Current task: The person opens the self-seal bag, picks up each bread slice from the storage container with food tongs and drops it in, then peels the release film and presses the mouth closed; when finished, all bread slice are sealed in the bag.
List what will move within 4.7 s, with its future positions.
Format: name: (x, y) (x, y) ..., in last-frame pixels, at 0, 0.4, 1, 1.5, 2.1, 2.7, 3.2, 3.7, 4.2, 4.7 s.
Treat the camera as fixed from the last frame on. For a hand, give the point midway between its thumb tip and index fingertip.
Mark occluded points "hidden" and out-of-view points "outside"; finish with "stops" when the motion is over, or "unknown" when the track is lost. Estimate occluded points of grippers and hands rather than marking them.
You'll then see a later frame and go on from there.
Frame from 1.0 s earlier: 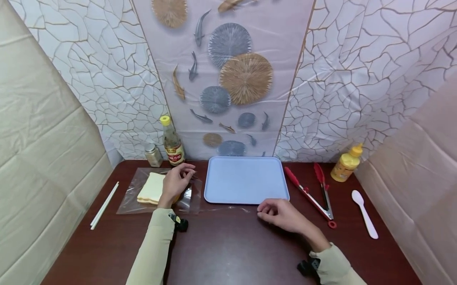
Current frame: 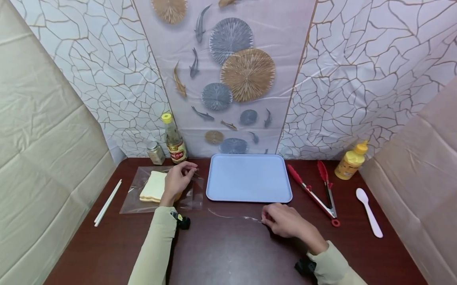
clear self-seal bag with bread slices: (159, 190) (160, 190) (174, 184) (181, 183) (233, 185) (253, 189) (267, 189) (249, 188) (244, 192) (242, 192)
left hand: (201, 167) (196, 160) (188, 147) (184, 145) (197, 151) (228, 164) (238, 172) (223, 160) (219, 163) (216, 167)
right hand: (268, 221) (274, 220) (219, 206) (211, 184) (260, 162) (282, 159) (293, 154) (293, 156) (291, 164) (291, 170)

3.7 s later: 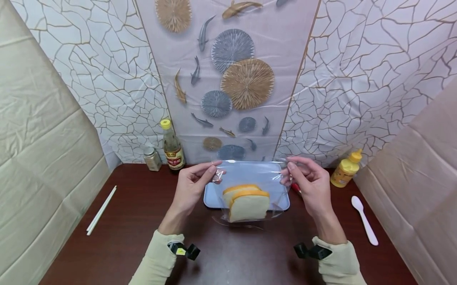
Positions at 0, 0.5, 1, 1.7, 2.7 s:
clear self-seal bag with bread slices: (248, 194) (244, 199) (242, 198) (241, 200) (233, 199)
left hand: (223, 166) (219, 169) (217, 173) (217, 178) (200, 175)
right hand: (292, 162) (290, 171) (290, 177) (285, 179) (271, 171)

